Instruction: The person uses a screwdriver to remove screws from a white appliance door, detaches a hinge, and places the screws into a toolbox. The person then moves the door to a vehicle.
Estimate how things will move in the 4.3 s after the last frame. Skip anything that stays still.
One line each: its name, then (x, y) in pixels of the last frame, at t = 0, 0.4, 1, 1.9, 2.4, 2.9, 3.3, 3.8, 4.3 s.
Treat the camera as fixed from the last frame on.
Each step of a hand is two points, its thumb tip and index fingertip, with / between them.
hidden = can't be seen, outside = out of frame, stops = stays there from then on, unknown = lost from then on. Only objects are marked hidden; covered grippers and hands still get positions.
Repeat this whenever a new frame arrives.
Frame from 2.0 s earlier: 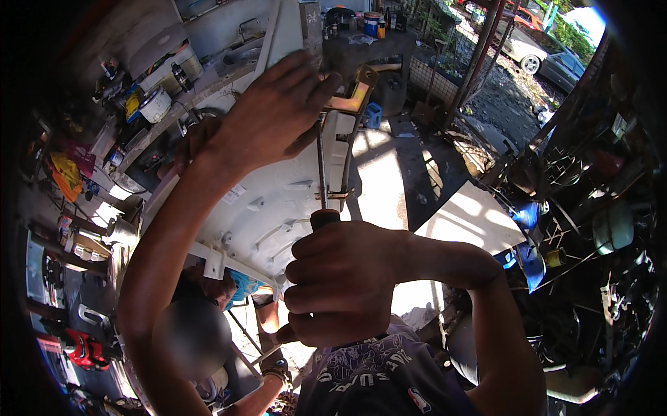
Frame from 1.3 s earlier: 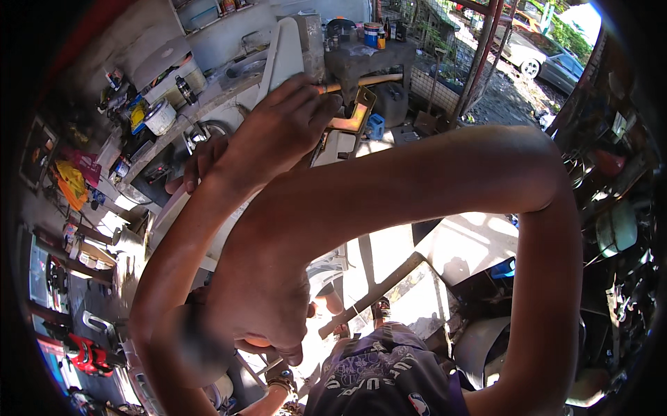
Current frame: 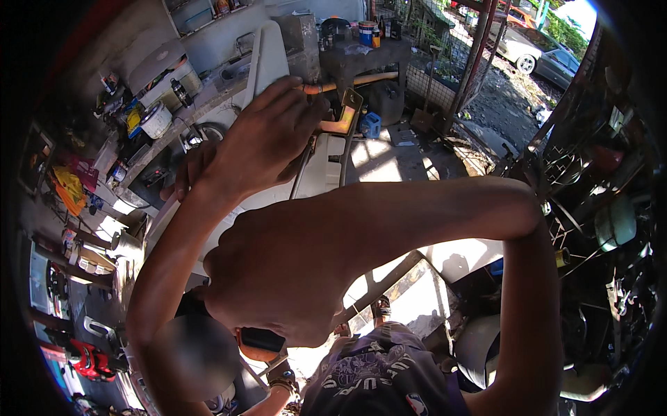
black and orange screwdriver: (266, 333) (310, 322) (335, 209) (315, 196) (284, 321) (300, 249) (315, 192) (316, 183) (324, 168)
white panel with brass brackets: (266, 198) (258, 206) (274, 210) (325, 176) (221, 229) (292, 217) (289, 214) (291, 198) (298, 195)
left hand: (311, 133)/(328, 98) (321, 133)/(336, 102) (320, 138)/(334, 98) (332, 132)/(353, 101) (309, 120)/(323, 108) (313, 103)/(335, 80) (338, 123)/(350, 107) (322, 113)/(340, 87) (326, 106)/(340, 76)
right hand: (283, 324)/(280, 307) (315, 312)/(288, 310) (310, 336)/(304, 314) (256, 322)/(229, 296) (294, 329)/(287, 310) (346, 271)/(343, 266) (367, 241)/(359, 242) (329, 219)/(339, 204) (340, 197)/(340, 178)

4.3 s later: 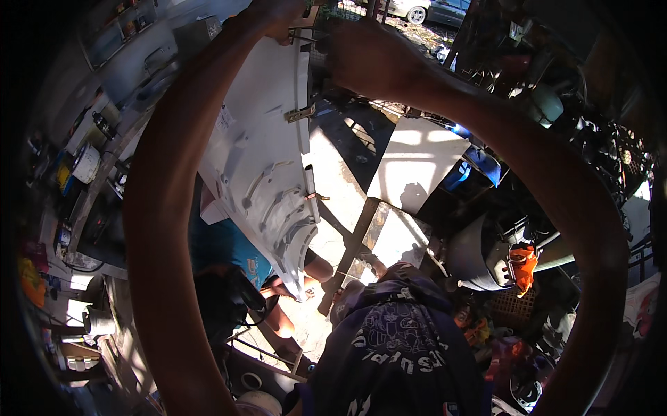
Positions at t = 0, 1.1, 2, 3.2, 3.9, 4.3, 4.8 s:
black and orange screwdriver: (318, 42) (312, 36) (326, 41) (360, 60) (397, 190) (394, 208) (385, 219)
white panel with brass brackets: (261, 135) (256, 134) (258, 133) (259, 139) (279, 113) (266, 119) (266, 119)
left hand: (274, 45)/(281, 22) (280, 44)/(286, 22) (276, 44)/(277, 23) (286, 51)/(289, 25) (306, 40)/(336, 9) (344, 101)/(354, 49) (349, 219)/(337, 217)
right hand: (334, 58)/(331, 46) (331, 65)/(336, 61) (336, 52)/(341, 55) (374, 82)/(381, 63) (405, 195)/(403, 189) (401, 212)/(395, 204) (394, 222)/(384, 212)

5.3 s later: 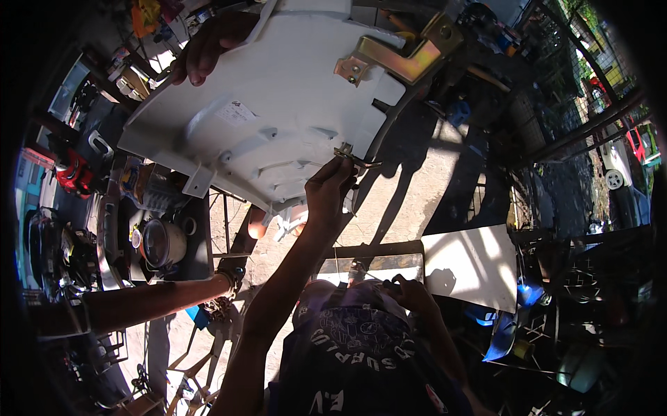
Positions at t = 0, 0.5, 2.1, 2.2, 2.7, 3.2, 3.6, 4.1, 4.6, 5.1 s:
black and orange screwdriver: (390, 286) (376, 234) (353, 227) (358, 224) (356, 220) (350, 209) (357, 203) (363, 202) stops
left hand: (348, 165)/(348, 156) (355, 154)/(359, 147) (378, 164)/(383, 157) (379, 163)/(385, 155) (380, 157)/(386, 152) (378, 147)/(385, 143) (382, 145)/(389, 140) (385, 143)/(389, 138) (384, 139)/(390, 135) (384, 137)/(389, 134)
right hand: (387, 291)/(395, 279) (374, 269)/(381, 241) (332, 256)/(357, 231) (336, 250)/(366, 230) (336, 245)/(362, 226) (343, 232)/(346, 219) (332, 218)/(355, 210) (340, 224)/(368, 210) (348, 214)/(345, 206) (353, 212)/(348, 206)

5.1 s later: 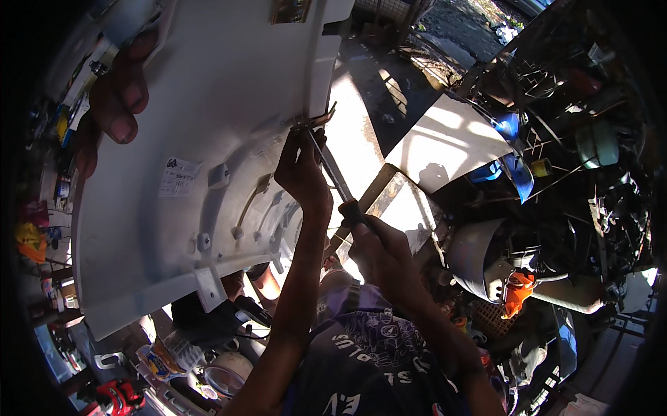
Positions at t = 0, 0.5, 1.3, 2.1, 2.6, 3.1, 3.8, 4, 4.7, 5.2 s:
black and orange screwdriver: (349, 207) (348, 217) (348, 220) (349, 213) (335, 214) (333, 206) (328, 201) (331, 197) (349, 212) (434, 233)
left hand: (306, 133)/(306, 125) (310, 130)/(310, 124) (318, 138)/(316, 129) (314, 134)/(316, 129) (306, 130)/(306, 123) (303, 127)/(304, 119) (299, 126)/(299, 119) (302, 125)/(300, 117) (302, 122)/(299, 115) (323, 249)/(318, 245)
right hand: (358, 229)/(345, 224) (352, 243)/(349, 224) (351, 250)/(353, 225) (350, 241)/(356, 213) (336, 256)/(329, 224) (332, 239)/(335, 208) (329, 237)/(336, 210) (328, 226)/(332, 206) (359, 237)/(353, 217) (436, 240)/(440, 234)

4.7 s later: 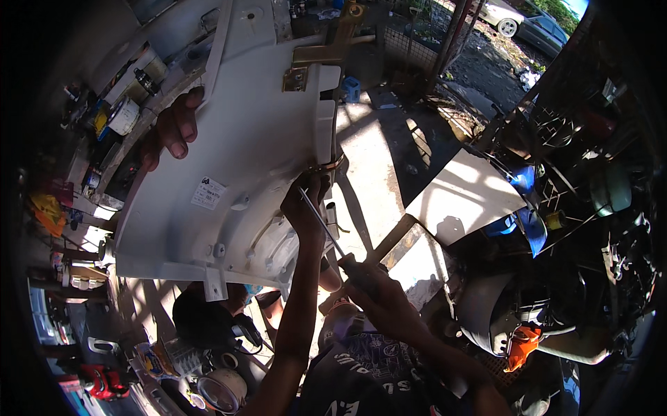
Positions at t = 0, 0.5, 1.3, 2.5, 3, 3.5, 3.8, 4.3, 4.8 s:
black and orange screwdriver: (346, 260) (438, 284) (418, 301) (271, 368) (313, 369) outside outside outside outside
left hand: (316, 177)/(314, 169) (328, 290)/(324, 286) outside outside outside outside outside outside outside
right hand: (352, 283)/(351, 264) (440, 290)/(444, 284) (418, 309)/(426, 300) (276, 375)/(276, 365) (314, 377)/(317, 375) outside/(324, 414) outside outside/(302, 414) (299, 413)/(296, 409)

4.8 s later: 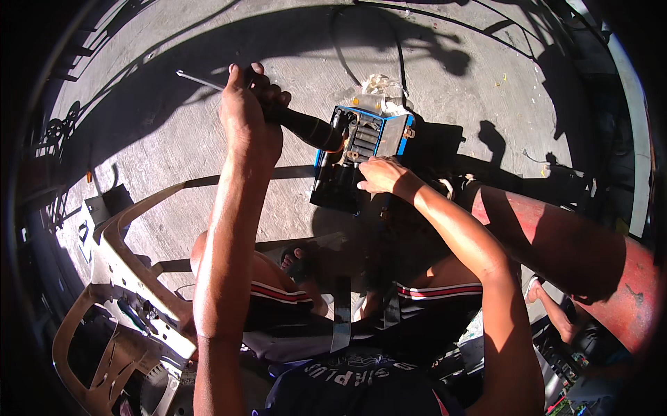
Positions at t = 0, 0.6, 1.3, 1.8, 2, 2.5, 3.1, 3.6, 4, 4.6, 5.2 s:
black and orange screwdriver: (269, 108) (256, 80) (304, 93) (299, 102) (308, 110) (294, 111) (306, 110) (327, 103) (307, 92) (315, 98) (297, 96)
small dark socket: hidden hidden hidden hidden (356, 116) (349, 118) (365, 54) (357, 45) (314, 40) (324, 41) (301, 39)
left hand: (225, 76)/(251, 80) (218, 48)/(243, 47) (343, 49)/(338, 49) (332, 44)/(325, 48) (341, 41)/(335, 42) (331, 39)/(325, 43) (344, 57)/(347, 55) (350, 48)/(353, 51) (307, 27)/(315, 37) (308, 29)/(317, 37) (288, 30)/(296, 41)
right hand: (357, 187)/(367, 178) (355, 129)/(360, 121) (360, 59)/(350, 56) (346, 117)/(362, 115) (351, 118)/(363, 117) (351, 120)/(358, 116) (366, 64)/(362, 54) (357, 56)/(362, 43) (360, 73)/(359, 68) (380, 125)/(381, 126) (386, 127)/(383, 125)

